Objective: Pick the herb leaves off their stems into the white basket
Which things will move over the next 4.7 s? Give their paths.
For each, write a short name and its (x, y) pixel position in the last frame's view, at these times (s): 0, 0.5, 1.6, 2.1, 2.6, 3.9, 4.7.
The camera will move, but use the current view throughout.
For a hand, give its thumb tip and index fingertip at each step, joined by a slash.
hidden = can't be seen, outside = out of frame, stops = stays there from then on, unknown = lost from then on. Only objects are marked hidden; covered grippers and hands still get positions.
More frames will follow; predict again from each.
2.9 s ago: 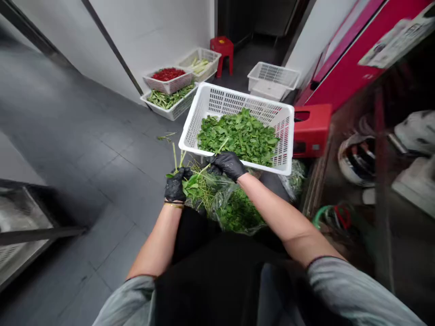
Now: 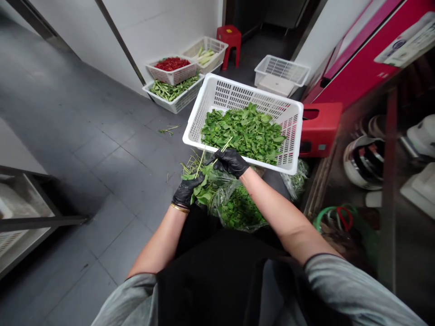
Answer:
small bunch of herb sprigs: (200, 178) (200, 182) (206, 184) (203, 190) (198, 191) (202, 192) (187, 181)
left hand: (206, 177)/(204, 173) (209, 181)/(205, 175) (213, 173)/(210, 176) (202, 167)/(205, 177) (195, 164)/(199, 176) (192, 164)/(195, 179) (194, 168)/(192, 171)
right hand: (211, 155)/(215, 158) (204, 176)/(210, 178) (212, 188)/(213, 189) (216, 195)/(219, 192) (222, 191)/(227, 190) (213, 188)/(217, 192) (223, 168)/(229, 171)

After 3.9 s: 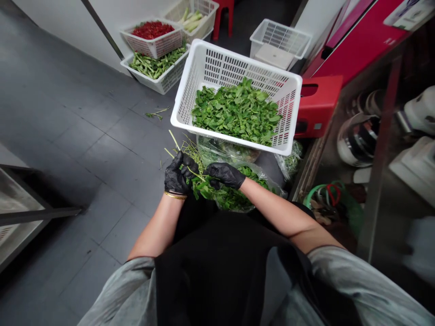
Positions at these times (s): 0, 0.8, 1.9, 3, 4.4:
small bunch of herb sprigs: (193, 177) (177, 167) (203, 165) (208, 170) hidden
left hand: (180, 148)/(184, 164) (183, 153)/(182, 156) (208, 169)/(206, 164) (213, 182)/(209, 158) (176, 151)/(178, 153)
right hand: (205, 173)/(210, 177) (215, 151)/(221, 155) (197, 161)/(200, 161) (201, 172)/(208, 172) (253, 74)/(247, 87)

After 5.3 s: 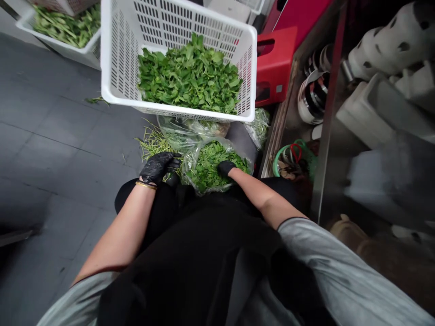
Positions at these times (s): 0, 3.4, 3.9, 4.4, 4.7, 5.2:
large bunch of leafy herb sprigs: hidden (242, 144) (175, 179) (197, 182) (209, 187) (186, 170)
right hand: (222, 175)/(221, 172) (237, 136)/(236, 136) (165, 186)/(156, 181) (188, 180)/(185, 166) (202, 149)/(196, 136) (192, 142)/(196, 140)

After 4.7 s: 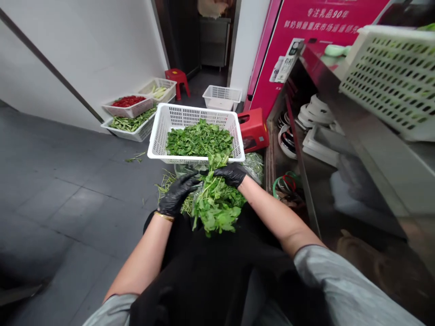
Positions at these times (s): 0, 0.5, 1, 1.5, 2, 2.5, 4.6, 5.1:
large bunch of leafy herb sprigs: (215, 197) (200, 189) (191, 184) (180, 173) (171, 170) (165, 181) (127, 190) (167, 183)
left hand: (195, 185)/(197, 178) (201, 188)/(202, 189) (190, 178)/(188, 184) (185, 173)/(183, 176) (174, 166)/(174, 168) unknown
right hand: (209, 172)/(205, 168) (203, 170)/(205, 171) (194, 170)/(197, 170) (185, 164)/(190, 165) (194, 147)/(197, 146) (178, 180)/(180, 181) unknown

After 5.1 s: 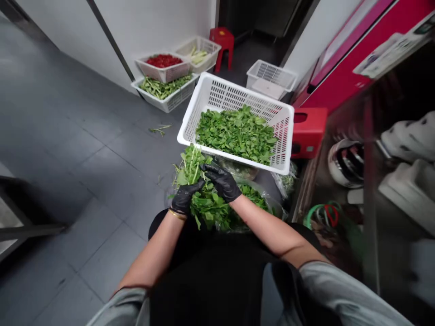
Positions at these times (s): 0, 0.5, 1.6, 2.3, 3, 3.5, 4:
large bunch of leafy herb sprigs: (197, 183) (203, 202) (179, 187) (195, 188) (199, 167) (178, 169) (190, 185)
left hand: (208, 182)/(203, 180) (211, 207)/(210, 200) (188, 184)/(186, 180) (206, 193)/(203, 177) (210, 170)/(204, 161) (188, 171)/(182, 166) unknown
right hand: (205, 175)/(202, 167) (213, 199)/(212, 198) (210, 153)/(215, 156) (228, 167)/(229, 161) (234, 152)/(233, 151) (254, 128)/(253, 122) (205, 172)/(203, 176)

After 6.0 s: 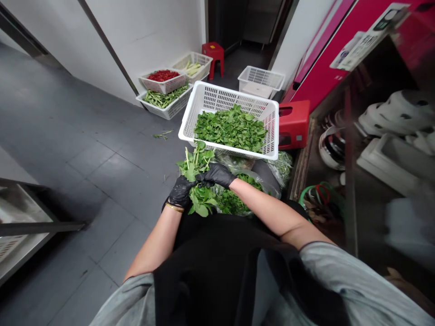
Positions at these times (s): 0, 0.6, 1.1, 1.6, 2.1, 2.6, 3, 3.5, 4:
large bunch of leafy herb sprigs: (198, 177) (201, 173) (204, 169) (203, 169) (201, 172) (192, 167) (191, 169) (185, 171) (192, 171)
left hand: (202, 180)/(198, 168) (206, 171)/(200, 167) (213, 164)/(207, 160) (213, 170)/(210, 163) (212, 172)/(207, 160) (203, 166)/(196, 158) (202, 169)/(194, 161) (194, 171)/(189, 165) (199, 171)/(197, 162)
right hand: (195, 177)/(200, 175) (226, 138)/(227, 142) (218, 167)/(216, 170) unknown

